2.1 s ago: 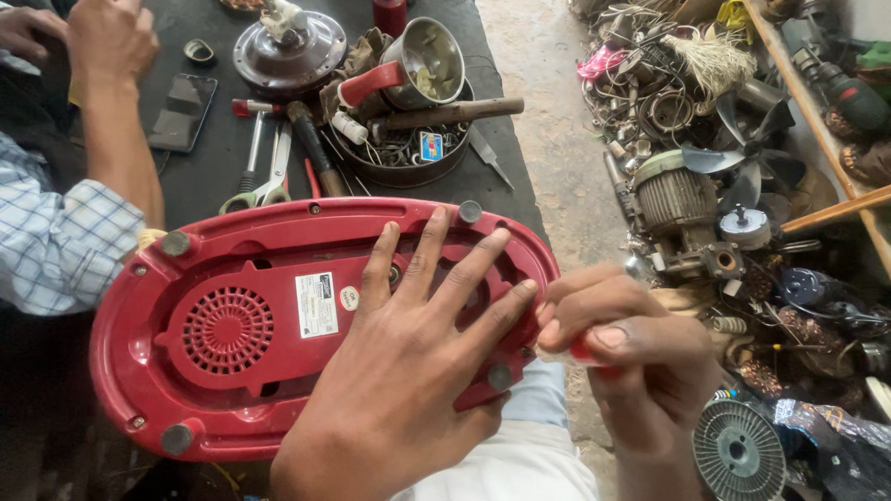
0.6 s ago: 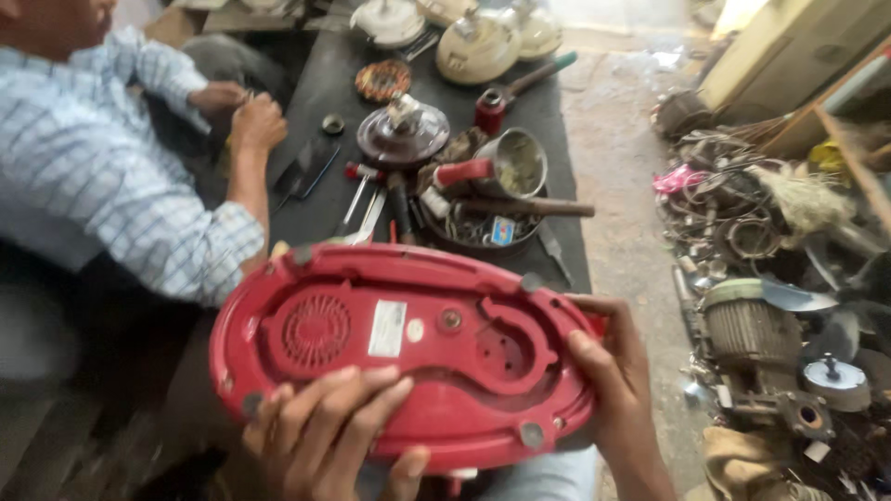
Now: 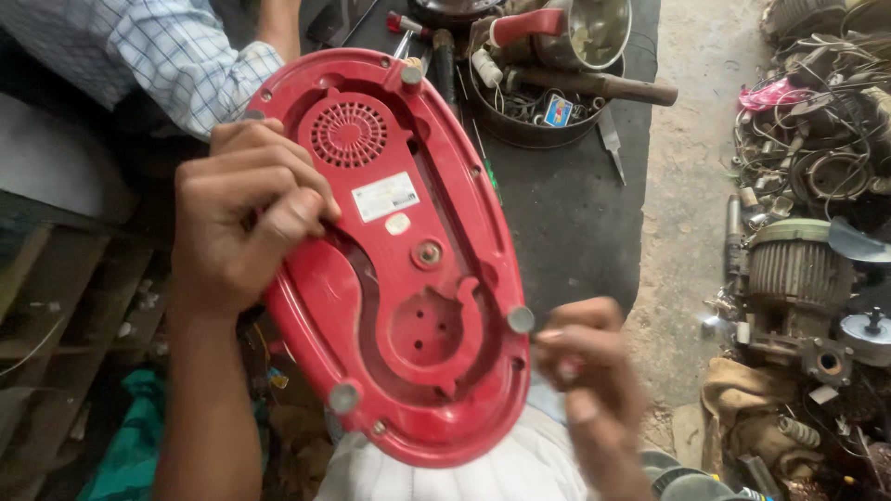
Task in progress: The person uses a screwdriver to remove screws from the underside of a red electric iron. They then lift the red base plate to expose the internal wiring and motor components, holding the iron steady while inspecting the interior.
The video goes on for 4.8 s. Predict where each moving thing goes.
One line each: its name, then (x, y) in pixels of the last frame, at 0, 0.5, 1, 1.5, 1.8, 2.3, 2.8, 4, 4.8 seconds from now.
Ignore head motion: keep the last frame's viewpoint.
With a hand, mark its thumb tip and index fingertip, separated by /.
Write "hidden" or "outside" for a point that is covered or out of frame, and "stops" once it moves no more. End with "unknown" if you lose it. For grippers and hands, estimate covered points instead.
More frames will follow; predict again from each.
red and white oval appliance: (390, 250) (397, 251) (406, 253) (405, 255) (404, 256) (403, 262) (403, 269) (398, 260) (396, 263)
clear screwdriver with red cap: (568, 367) (701, 431) (675, 412) (648, 402) (627, 397) (609, 430) (648, 448) (630, 436) (574, 417)
left hand: (315, 202)/(320, 216) (316, 205)/(326, 222) (308, 210)/(324, 238) (305, 215)/(329, 239) (307, 216)/(331, 239) (308, 218)/(329, 247) (307, 246)/(325, 258) (300, 233)/(328, 243) (308, 237)/(337, 244)
right hand: (571, 397)/(561, 342) (724, 469)/(807, 422) (695, 449)/(780, 407) (670, 426)/(722, 388) (647, 421)/(667, 361) (615, 459)/(633, 429) (699, 470)/(663, 397) (639, 455)/(654, 423) (592, 429)/(614, 419)

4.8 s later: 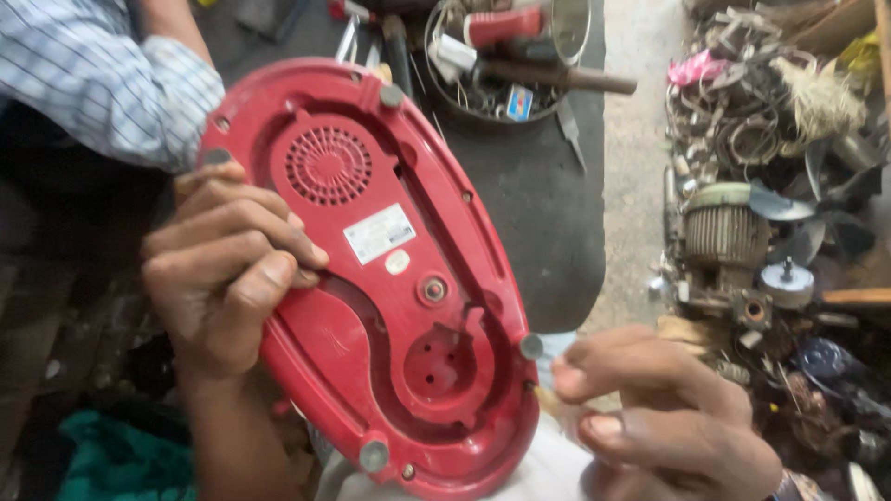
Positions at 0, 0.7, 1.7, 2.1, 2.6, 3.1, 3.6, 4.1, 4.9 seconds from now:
clear screwdriver with red cap: (574, 417) (575, 391) (582, 392) (580, 399) (582, 405) (589, 400) (583, 412) (591, 421) (576, 403)
left hand: (279, 264)/(310, 264) (282, 267)/(311, 274) (272, 274)/(305, 271) (275, 275)/(304, 271) (272, 276)/(306, 269) (274, 276)/(307, 272) (272, 274)/(304, 274) (274, 289)/(303, 282) (267, 263)/(301, 264)
right hand: (591, 426)/(612, 416) (575, 425)/(615, 400) (614, 408)/(620, 397) (616, 440)/(617, 433) (613, 428)/(627, 413) (624, 431)/(636, 422) (612, 446)/(623, 434) (616, 426)/(624, 395) (597, 430)/(627, 405)

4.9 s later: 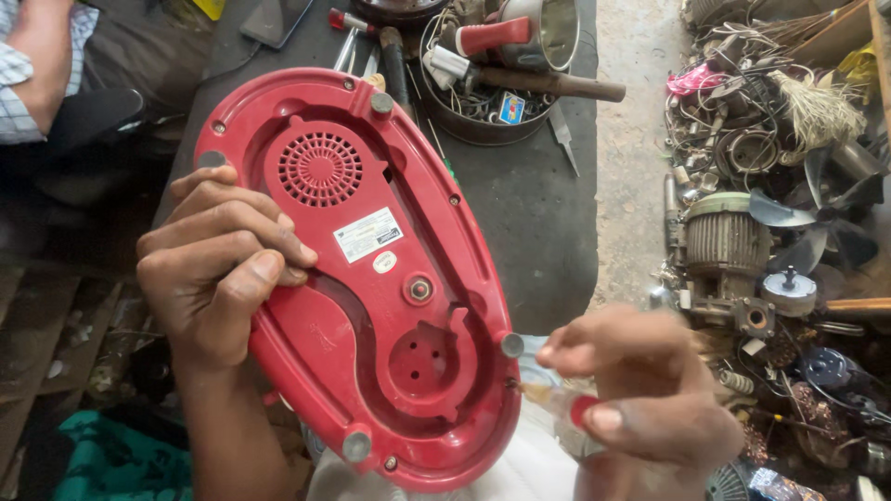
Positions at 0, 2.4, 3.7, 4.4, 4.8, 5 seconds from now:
red and white oval appliance: (369, 276) (386, 202) (376, 234) (376, 192) (449, 177) (453, 171)
clear screwdriver with red cap: (564, 404) hidden (600, 341) (591, 230) (621, 231) (641, 218)
left hand: (263, 264)/(297, 267) (345, 203)/(344, 219) (408, 423)/(390, 329) (483, 341)/(438, 265) (198, 30)/(254, 31) (269, 71)/(290, 36)
right hand: (585, 430)/(613, 404) (524, 213)/(528, 184) (582, 394)/(591, 280) (526, 324)/(577, 164) (550, 310)/(609, 169) (573, 277)/(622, 157)

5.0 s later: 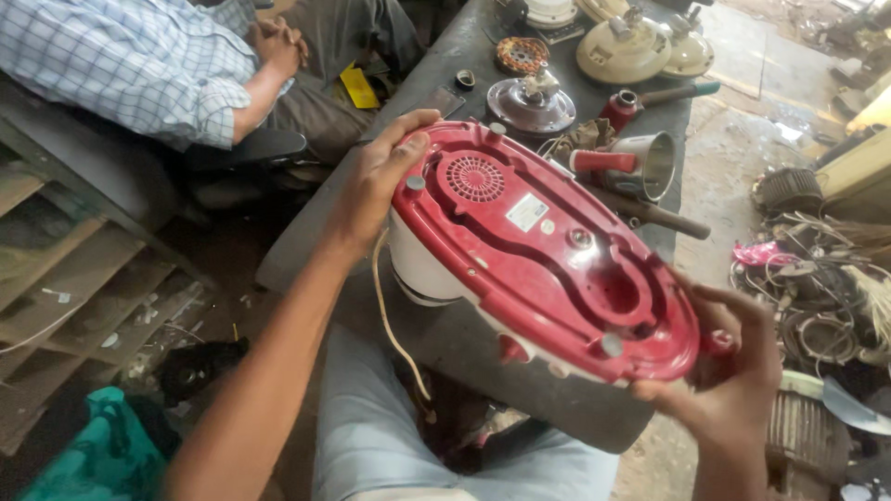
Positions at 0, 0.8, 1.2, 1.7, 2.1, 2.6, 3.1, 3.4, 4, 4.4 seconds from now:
red and white oval appliance: (540, 253) (539, 250) (533, 247) (531, 242) (527, 237) (546, 250) (551, 252) (566, 247) (553, 242) (520, 256)
clear screwdriver with red cap: (717, 344) (737, 301) (735, 299) (730, 290) (723, 284) (747, 301) (755, 307) (760, 295) (736, 318) (711, 342)
left hand: (415, 139)/(436, 121) (435, 302)/(437, 170) (414, 308)/(433, 115) (390, 282)/(470, 128) (390, 277)/(469, 141) (415, 306)/(461, 137) (414, 245)/(506, 122) (398, 287)/(498, 136) (445, 357)/(434, 185) (449, 380)/(401, 218)
right hand: (638, 384)/(702, 284) (701, 363)/(715, 239) (678, 359)/(733, 249) (685, 336)/(714, 236) (698, 335)/(696, 234) (694, 347)/(697, 234) (700, 344)/(715, 241) (722, 308)/(732, 237) (740, 331)/(800, 298) (667, 337)/(763, 304)

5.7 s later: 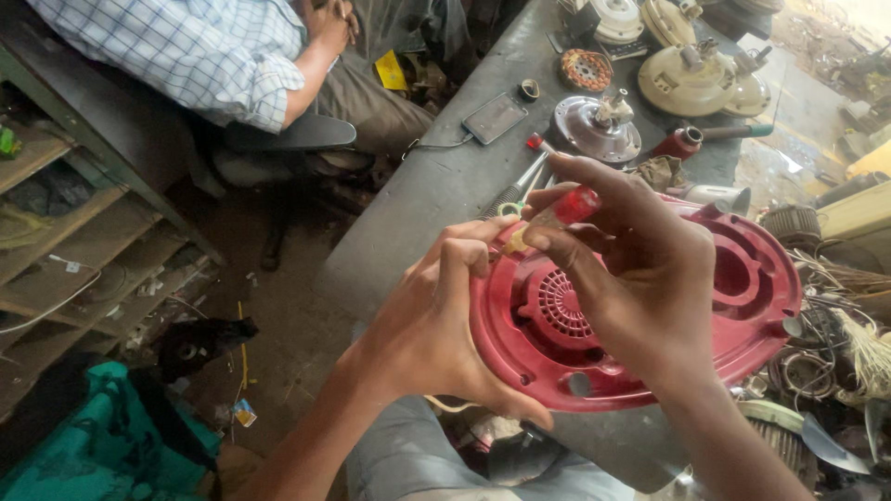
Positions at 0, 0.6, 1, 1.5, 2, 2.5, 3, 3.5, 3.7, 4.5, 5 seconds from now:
red and white oval appliance: (633, 303) (635, 305) (636, 308) (616, 317) (627, 309) (646, 296) (673, 307) (643, 292) (634, 286) (570, 240) (547, 231)
clear screwdriver with red cap: (550, 223) (536, 213) (532, 218) (655, 169) (643, 202) (567, 205) (629, 218) (602, 208) (584, 218) (655, 387) (627, 341)
left hand: (543, 420)/(490, 253) (541, 420)/(491, 251) (541, 425)/(494, 252) (533, 435)/(481, 275) (539, 428)/(488, 269) (573, 402)/(466, 219) (615, 410)/(530, 232) (604, 402)/(528, 224) (582, 390)/(562, 217) (619, 374)/(530, 285) (521, 391)/(526, 317)
right hand: (539, 235)/(557, 153) (520, 220)/(543, 143) (562, 229)/(547, 134) (648, 173)/(687, 105) (614, 219)/(600, 159) (545, 245)/(535, 213) (597, 236)/(582, 219) (563, 241)/(550, 208) (565, 236)/(549, 194) (648, 393)/(649, 354) (640, 312)/(608, 279)

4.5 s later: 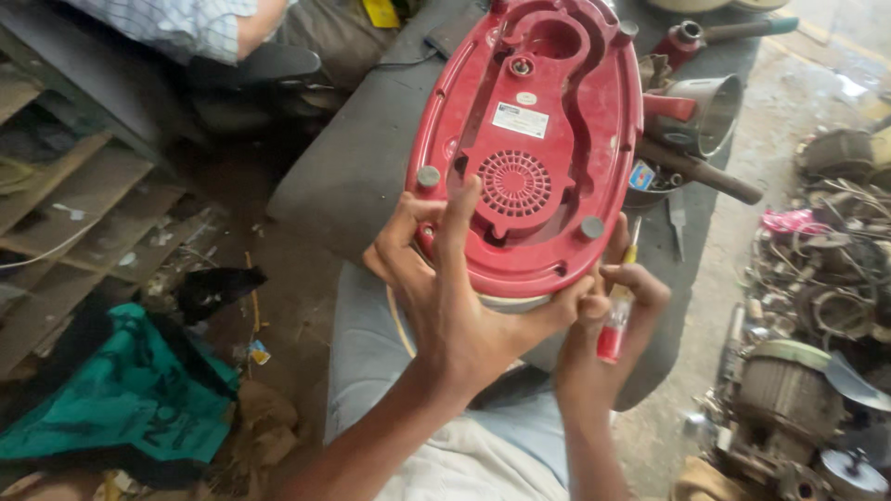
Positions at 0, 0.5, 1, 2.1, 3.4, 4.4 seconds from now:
red and white oval appliance: (523, 146) (502, 140) (470, 145) (462, 140) (452, 117) (403, 106)
clear screwdriver with red cap: (621, 299) (599, 259) (638, 300) (607, 380) (571, 313) (564, 225)
left hand: (575, 283)/(466, 186) (472, 302)/(473, 226) (501, 336)/(527, 244) (496, 272)/(477, 237) (454, 218)/(440, 198) (403, 218)/(380, 195)
right hand: (607, 302)/(621, 270) (608, 224)/(583, 197) (638, 287)/(618, 256) (575, 363)/(610, 353) (549, 342)/(567, 288) (560, 235)/(564, 201)

